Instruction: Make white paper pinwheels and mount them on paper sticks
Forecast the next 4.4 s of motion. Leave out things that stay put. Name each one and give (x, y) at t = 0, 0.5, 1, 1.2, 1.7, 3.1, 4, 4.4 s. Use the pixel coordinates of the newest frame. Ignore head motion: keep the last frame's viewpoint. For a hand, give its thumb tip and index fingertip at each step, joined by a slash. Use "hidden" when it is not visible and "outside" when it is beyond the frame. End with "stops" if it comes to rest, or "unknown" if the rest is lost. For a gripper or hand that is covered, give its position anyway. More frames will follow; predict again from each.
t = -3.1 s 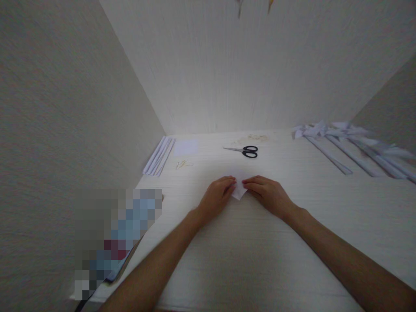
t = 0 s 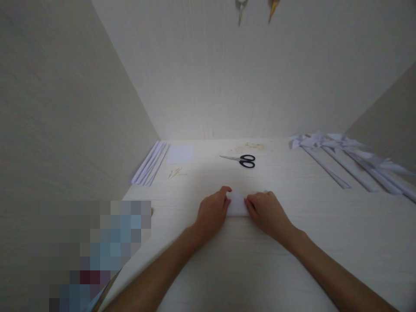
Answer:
left hand: (227, 200)/(231, 192) (226, 199)/(231, 192) (227, 200)/(226, 193) (225, 199)/(225, 191) (224, 200)/(226, 194) (250, 227)/(246, 203) (259, 244)/(249, 205) (253, 251)/(241, 208)
right hand: (246, 199)/(250, 210) (245, 198)/(249, 210) (246, 197)/(249, 207) (247, 197)/(249, 207) (246, 196)/(248, 207) (246, 196)/(248, 206) (247, 198)/(249, 204) (249, 197)/(249, 199)

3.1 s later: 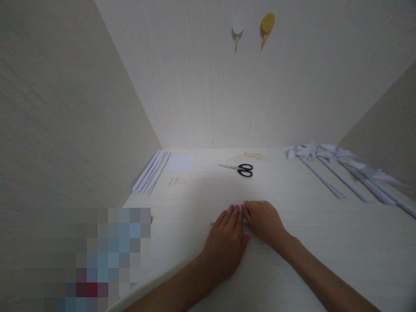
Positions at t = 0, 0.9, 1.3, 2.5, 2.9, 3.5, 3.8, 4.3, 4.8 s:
white folded paper: (239, 215) (238, 215) (238, 215) (227, 206) (232, 204) stops
left hand: (248, 237)/(244, 212) (257, 255)/(247, 214) (251, 261)/(239, 217) (229, 249)/(218, 212) (243, 243)/(235, 210) (221, 239)/(217, 210) (217, 236)/(215, 211) (236, 211)/(235, 206) (232, 212)/(236, 210)
right hand: (244, 205)/(246, 215) (245, 206)/(248, 213) (248, 206)/(248, 208) (245, 234)/(236, 212) (243, 231)/(233, 210) (260, 229)/(253, 208) (263, 225)/(257, 208) (240, 208)/(234, 201) (238, 212)/(234, 205)

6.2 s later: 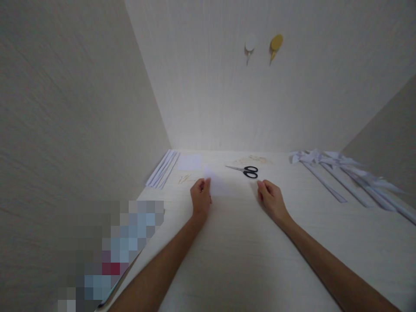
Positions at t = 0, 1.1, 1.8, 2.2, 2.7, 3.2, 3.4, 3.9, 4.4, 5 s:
white folded paper: (213, 182) (225, 180) (239, 181) (244, 182) (227, 170) stops
black-handled scissors: (244, 171) (245, 178) (265, 184) (273, 185) (256, 191) (249, 200) stops
left hand: (210, 179)/(211, 187) (222, 177)/(214, 173) (235, 186)/(230, 171) (244, 191)/(241, 190) (227, 177)/(227, 177) stops
right hand: (257, 181)/(260, 193) (251, 181)/(254, 182) (250, 186)/(255, 190) (253, 185)/(258, 190) (252, 193)/(259, 210) (245, 207)/(260, 217) stops

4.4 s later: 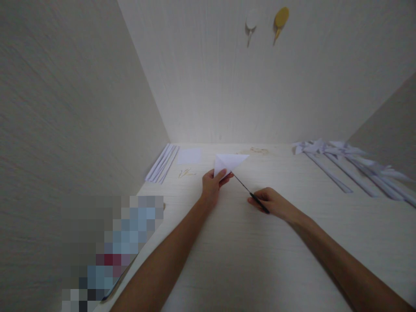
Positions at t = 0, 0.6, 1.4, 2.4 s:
black-handled scissors: (251, 193) (251, 194) (251, 193) (267, 175)
right hand: (247, 201)/(263, 207) (246, 200)/(263, 207) (246, 202)/(262, 207) (272, 178)/(272, 175)

